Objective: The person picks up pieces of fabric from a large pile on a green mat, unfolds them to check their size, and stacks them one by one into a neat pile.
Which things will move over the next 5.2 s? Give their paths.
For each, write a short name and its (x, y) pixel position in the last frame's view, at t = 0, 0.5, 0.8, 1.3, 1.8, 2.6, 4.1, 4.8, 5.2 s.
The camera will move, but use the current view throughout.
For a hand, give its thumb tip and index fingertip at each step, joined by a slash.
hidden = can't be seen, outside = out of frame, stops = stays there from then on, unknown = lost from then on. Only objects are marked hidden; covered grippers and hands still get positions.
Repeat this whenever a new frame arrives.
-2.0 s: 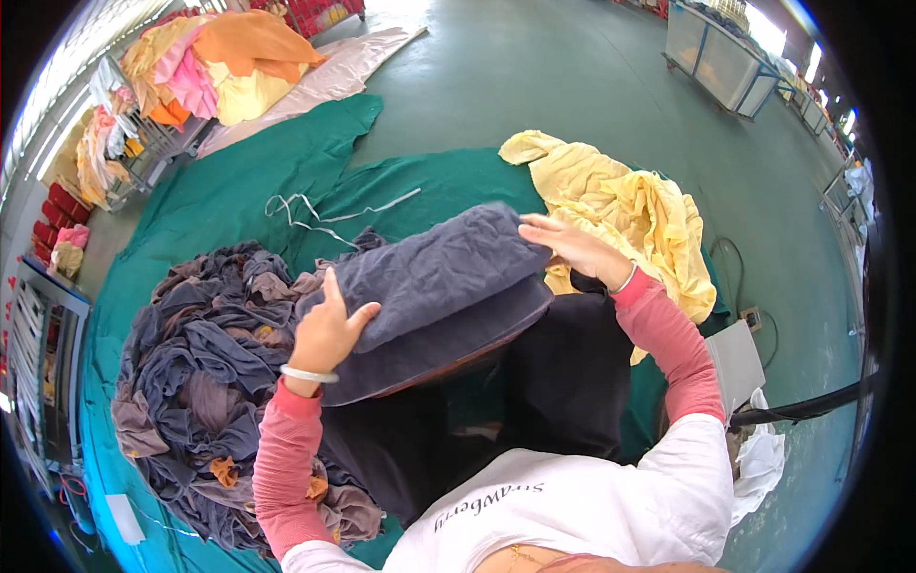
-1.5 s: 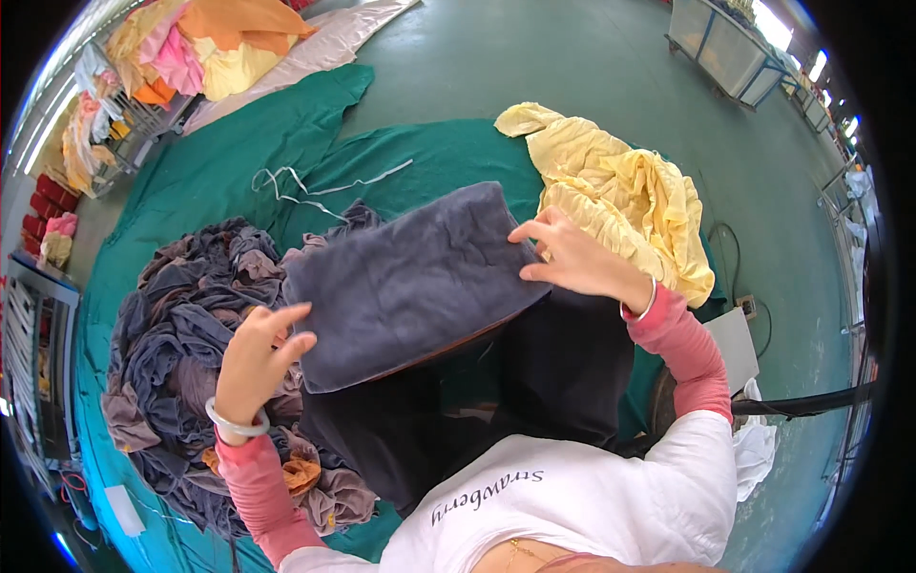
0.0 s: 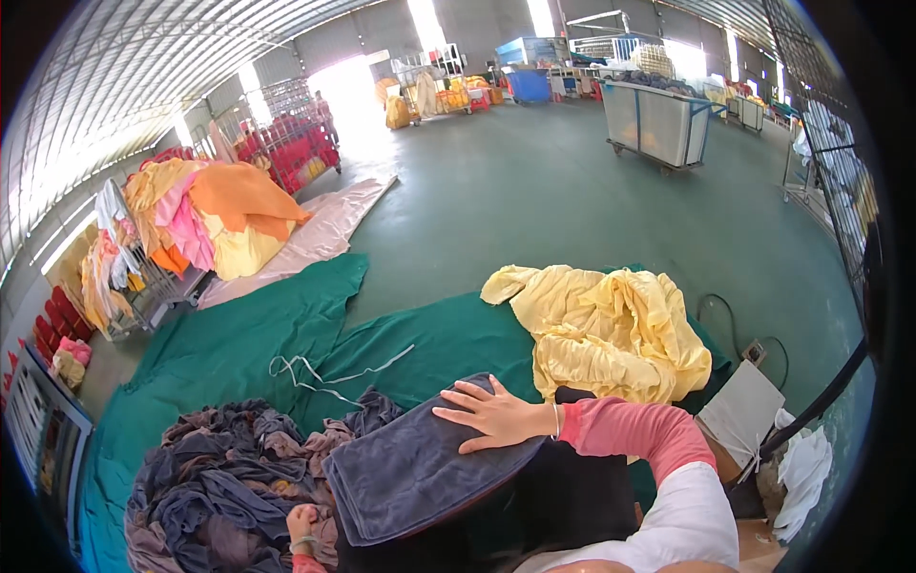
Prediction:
left hand: (310, 508)/(315, 508) (336, 528)/(335, 527) (336, 530)/(336, 528) (333, 532)/(332, 530) (333, 542)/(333, 538) (314, 524)/(312, 514) (356, 516)/(346, 489) (349, 521)/(340, 492) (346, 540)/(330, 510)

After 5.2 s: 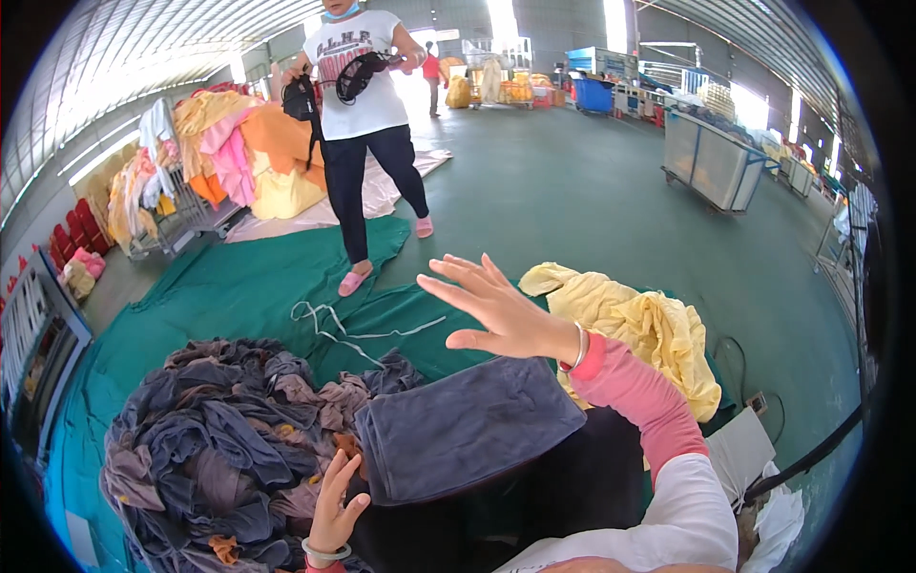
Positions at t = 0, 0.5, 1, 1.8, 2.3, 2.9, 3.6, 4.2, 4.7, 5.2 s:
black mesh cap with camera: (361, 74) (361, 74) (361, 74) (361, 74) (322, 381) (361, 368) (328, 383) (318, 389) (331, 390) (366, 387)
left hand: (367, 494)/(356, 460) (359, 503)/(349, 475) (329, 480)/(327, 458) (310, 410)/(319, 398) (325, 445)/(336, 444) (354, 476)/(363, 471) (323, 404)/(336, 388) (334, 405)/(322, 375) (356, 413)/(346, 392) (350, 494)/(345, 485)
right hand: (451, 348)/(428, 281) (436, 334)/(411, 268) (428, 337)/(402, 277) (400, 350)/(405, 352) (374, 389)/(364, 383) (402, 328)/(397, 334) (382, 333)/(361, 332) (385, 352)/(359, 347) (378, 335)/(369, 338) (394, 337)/(388, 345)

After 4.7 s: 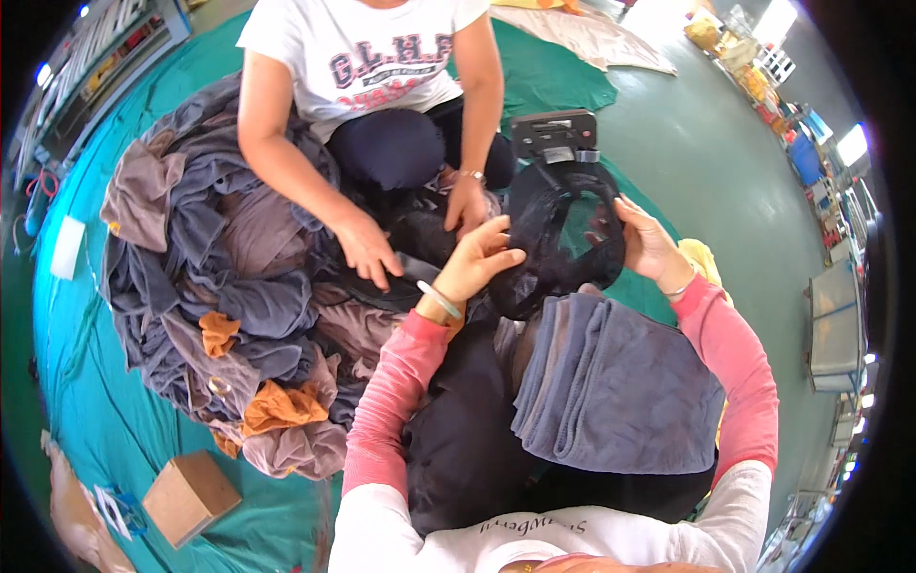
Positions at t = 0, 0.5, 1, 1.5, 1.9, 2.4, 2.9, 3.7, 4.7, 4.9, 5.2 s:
black mesh cap with camera: (561, 229) (566, 244) (544, 253) (526, 266) (515, 287) (515, 289) (520, 283) stops
black electronic box with cables: hidden hidden hidden hidden hidden hidden hidden (419, 317) (375, 353) stops
left hand: (523, 257)/(524, 223) (420, 326)/(421, 312) (426, 311)/(419, 281) (417, 324)/(414, 306) (410, 328)/(407, 317) (407, 328)/(403, 324) (411, 297)/(396, 307) (397, 312)/(401, 317) (382, 371)/(357, 341) (381, 373)/(359, 341) (372, 374)/(355, 338)
right hand: (625, 203)/(609, 195) (618, 211)/(599, 211) (589, 226)/(579, 231) (568, 240)/(560, 249) (557, 265)/(547, 276) (561, 290)/(557, 307) (571, 273)/(571, 277) (609, 279)/(600, 277) (662, 299)/(650, 284) (671, 312)/(661, 294) (675, 328)/(665, 309)

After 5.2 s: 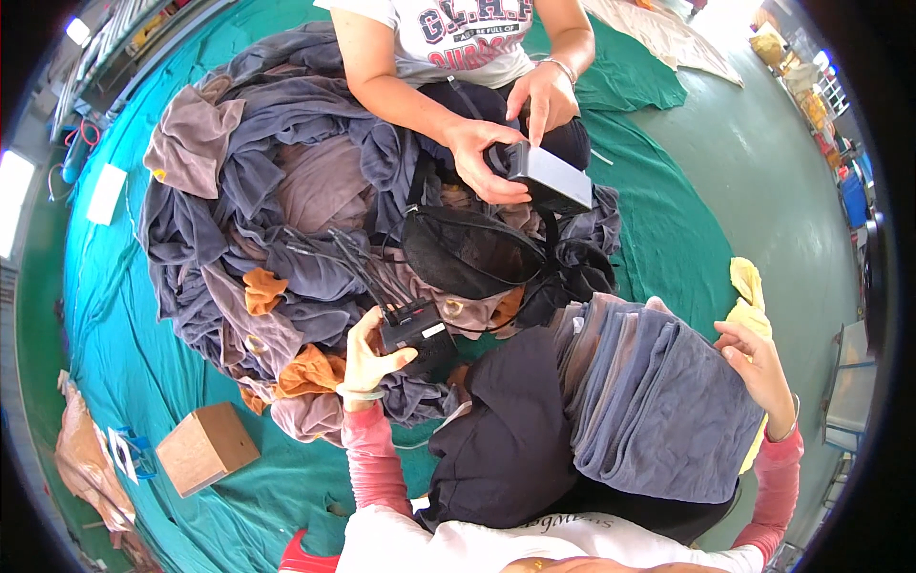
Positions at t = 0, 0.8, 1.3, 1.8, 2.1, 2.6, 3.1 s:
left hand: (419, 354)/(405, 314) (410, 349)/(398, 311) (414, 343)/(403, 304) (426, 348)/(410, 303) (426, 349)/(412, 305) (422, 344)/(410, 297) (422, 340)/(410, 293)

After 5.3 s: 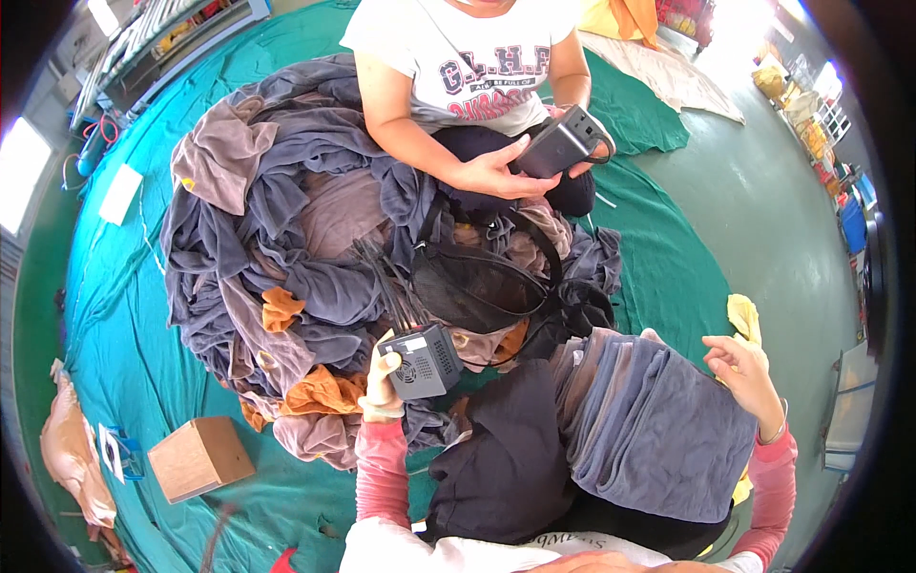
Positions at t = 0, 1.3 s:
black electronic box with cables: (421, 362) (462, 359)
left hand: (397, 357)/(412, 328) (459, 371)/(449, 325)
right hand: (715, 365)/(709, 343) (576, 344)/(553, 298)

